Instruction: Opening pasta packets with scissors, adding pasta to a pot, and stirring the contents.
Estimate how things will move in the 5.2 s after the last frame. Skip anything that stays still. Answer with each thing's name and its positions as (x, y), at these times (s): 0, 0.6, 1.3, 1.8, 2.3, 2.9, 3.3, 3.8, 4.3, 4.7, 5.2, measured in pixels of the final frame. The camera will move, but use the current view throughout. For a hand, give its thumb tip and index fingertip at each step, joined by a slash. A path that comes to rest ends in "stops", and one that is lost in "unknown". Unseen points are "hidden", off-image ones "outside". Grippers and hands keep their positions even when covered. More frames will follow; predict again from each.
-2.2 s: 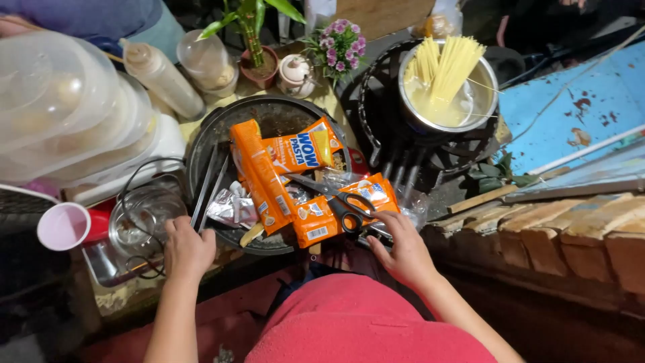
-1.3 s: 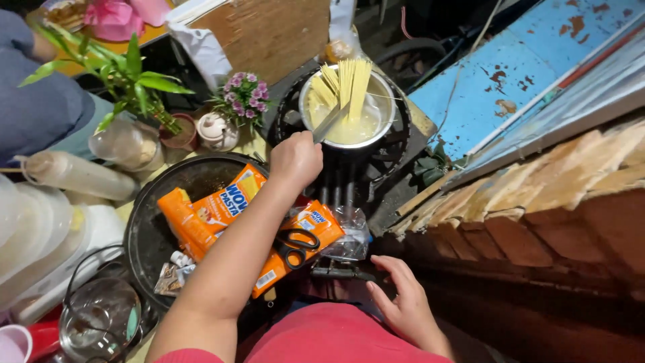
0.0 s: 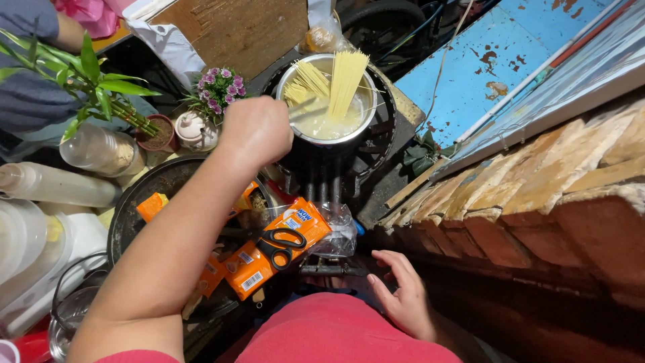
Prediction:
metal tongs: (305, 111) (300, 108) (317, 116) (302, 97) (321, 122) (327, 113) (302, 101) (304, 118) (308, 101) (323, 110) (309, 116)
loose bunch of spaghetti: (333, 89) (337, 91) (337, 89) (322, 91) (336, 97) (337, 93) (319, 86) (320, 90) (332, 85) (347, 97) (325, 91)
left hand: (272, 128)/(274, 134) (274, 124)/(279, 133) (289, 133)/(292, 135) (270, 115)/(269, 123) (296, 138)/(300, 139) (300, 130)/(306, 132) (275, 120)/(271, 123) (277, 129)/(275, 135) (287, 117)/(285, 120) (296, 126)/(290, 126) (283, 133)/(283, 132)
right hand: (371, 275)/(373, 255) (369, 281)/(370, 260) (370, 285)/(371, 264) (368, 285)/(369, 264) (371, 286)/(371, 266) (367, 286)/(368, 266) (371, 289)/(371, 271) (370, 289)/(371, 271) (369, 288)/(370, 270) (371, 288)/(372, 269) (374, 290)/(374, 273)

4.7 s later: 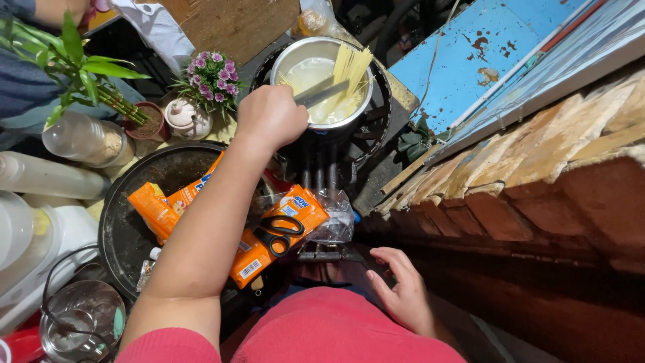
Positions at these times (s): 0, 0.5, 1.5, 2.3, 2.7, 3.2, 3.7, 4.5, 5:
metal tongs: (319, 94) (305, 102) (303, 72) (307, 73) (294, 80) (298, 93) (306, 98) (119, 237) (123, 267)
black-handled scissors: (274, 232) (274, 232) (274, 232) (274, 232) (274, 232) (274, 232) (274, 232) (246, 227) (254, 223)
loose bunch of spaghetti: (346, 79) (324, 73) (321, 74) (327, 95) (324, 94) (324, 93) (322, 87) (311, 93) (311, 93)
left hand: (292, 111)/(286, 111) (279, 118)/(279, 118) (267, 89)/(272, 93) (283, 87)/(286, 96) (255, 84)/(258, 82) (265, 84)/(267, 96) (284, 99)/(276, 113) (154, 274)/(138, 264) (164, 290)/(147, 290)
right hand: (371, 272)/(371, 254) (374, 274)/(373, 257) (370, 276)/(369, 259) (367, 277)/(367, 259) (372, 276)/(372, 259) (369, 276)/(369, 259) (368, 273)/(368, 257) (274, 255)/(264, 233) (284, 247)/(279, 220)

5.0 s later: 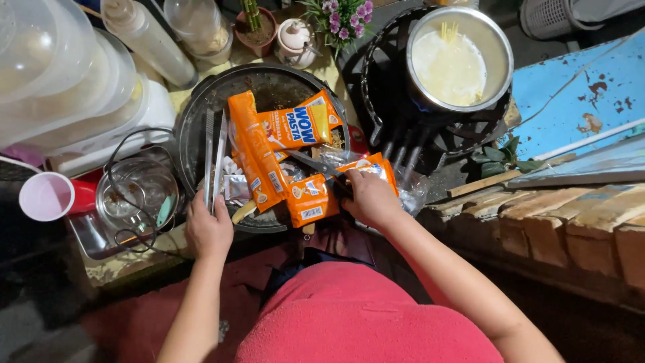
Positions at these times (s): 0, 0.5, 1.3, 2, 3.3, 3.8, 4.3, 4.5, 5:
black-handled scissors: (326, 169) (386, 215) (403, 243) (451, 140) (466, 127) (429, 212) (403, 188) (403, 185) (390, 179)
orange pasta packet: (333, 192) (333, 192) (345, 184) hidden (378, 167) (344, 167) (351, 170) stops
left hand: (219, 198)/(203, 191) (233, 199)/(214, 173) (316, 211)/(326, 175) (426, 194)/(437, 192) (382, 156)/(380, 159) (346, 150)/(346, 149) (355, 163)/(354, 161) (352, 160)/(349, 158) (351, 159)/(344, 155)
right hand: (344, 204)/(347, 177) (404, 255)/(403, 221) (397, 280)/(406, 245) (413, 193)/(434, 142) (406, 173)/(440, 127) (421, 266)/(438, 204) (408, 235)/(417, 176) (418, 223)/(418, 176) (390, 216)/(394, 168)

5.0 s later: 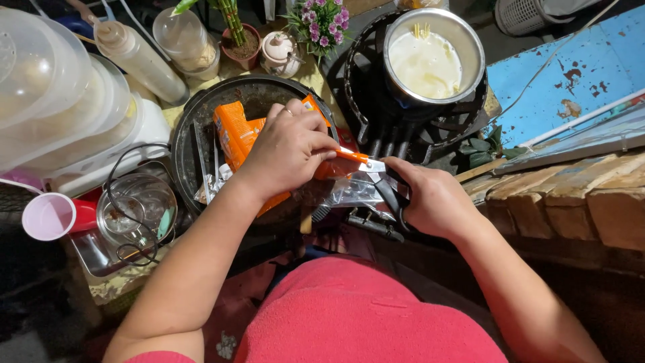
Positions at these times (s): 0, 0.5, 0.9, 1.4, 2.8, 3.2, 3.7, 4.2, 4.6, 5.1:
black-handled scissors: (378, 169) (366, 164) (356, 170) (342, 168) (331, 127) (380, 146) (369, 171) (375, 180) stops
orange pasta packet: (340, 163) (337, 162) (336, 161) (340, 160) (314, 159) (319, 156) (298, 133) (317, 160) (293, 170) (297, 173)
left hand: (339, 154)/(332, 151) (337, 150)/(330, 147) (334, 147)/(329, 146) (343, 146)/(335, 146) (306, 172)/(289, 129) (299, 164)/(319, 158) (274, 137)/(281, 135) (290, 151)/(284, 147) (267, 165)/(252, 157) (281, 176)/(275, 168)
right hand: (382, 206)/(381, 160) (379, 195)/(375, 157) (357, 190)/(359, 140) (344, 178)/(347, 137) (335, 169)/(349, 137) (393, 197)/(393, 153) (388, 202)/(377, 170) (362, 200)/(366, 161) (324, 201)/(322, 161) (334, 197)/(335, 168)

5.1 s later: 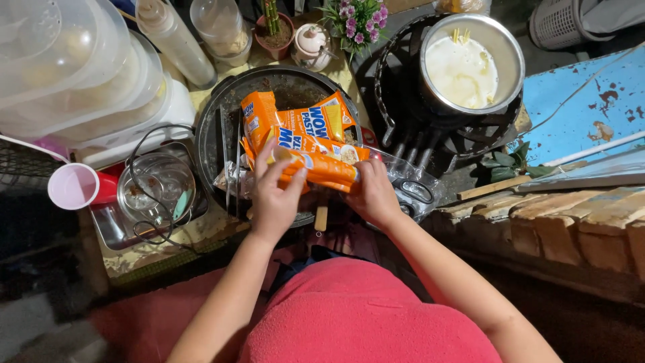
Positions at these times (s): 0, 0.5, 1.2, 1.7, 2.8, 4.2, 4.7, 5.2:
orange pasta packet: (317, 169) (378, 193) (392, 185) (370, 193) (372, 191) (309, 160) (314, 155) (314, 155)
banded bundle of dry spaghetti: hidden hidden hidden hidden hidden (291, 139) (383, 132) (431, 134)
left hand: (303, 171)/(298, 162) (370, 202)/(383, 194) (383, 164)/(373, 164) (333, 200)/(329, 189) (328, 209)/(320, 206) (265, 186)/(265, 186) (348, 179)/(359, 161) (395, 175)/(392, 177)
right hand: (350, 197)/(355, 167) (372, 192)/(389, 178) (401, 205)/(415, 187) (401, 206)/(407, 185) (414, 201)/(410, 171) (331, 188)/(345, 147) (371, 136)/(362, 124) (459, 99)/(448, 89)

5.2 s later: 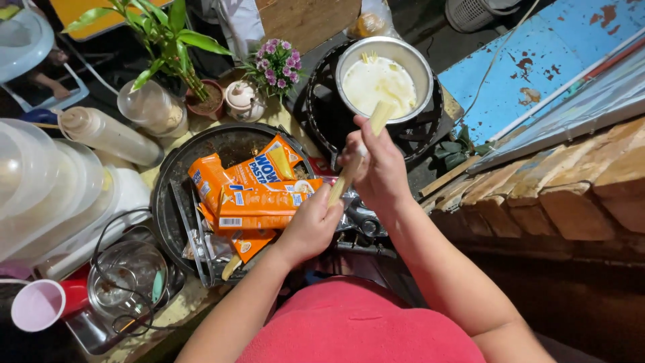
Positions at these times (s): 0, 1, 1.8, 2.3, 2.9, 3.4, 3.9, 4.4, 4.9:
banded bundle of dry spaghetti: (357, 159) (361, 166) (349, 173) (339, 192) (344, 200) (340, 204) (339, 205) (333, 206) (329, 218)
left hand: (338, 205)/(339, 205) (347, 219)/(348, 222) (347, 195)/(336, 171) (348, 199)/(343, 194) (343, 207)/(341, 196) (343, 210)/(342, 211) (335, 214)/(334, 213) (339, 215)/(335, 213) (332, 220)/(333, 201)
right hand: (367, 125)/(357, 118) (381, 150)/(361, 133) (354, 193)/(349, 174) (344, 218)/(341, 189) (352, 233)/(345, 216) (346, 239)/(352, 222) (341, 243)/(344, 235) (354, 228)/(356, 219) (333, 253)/(330, 257)

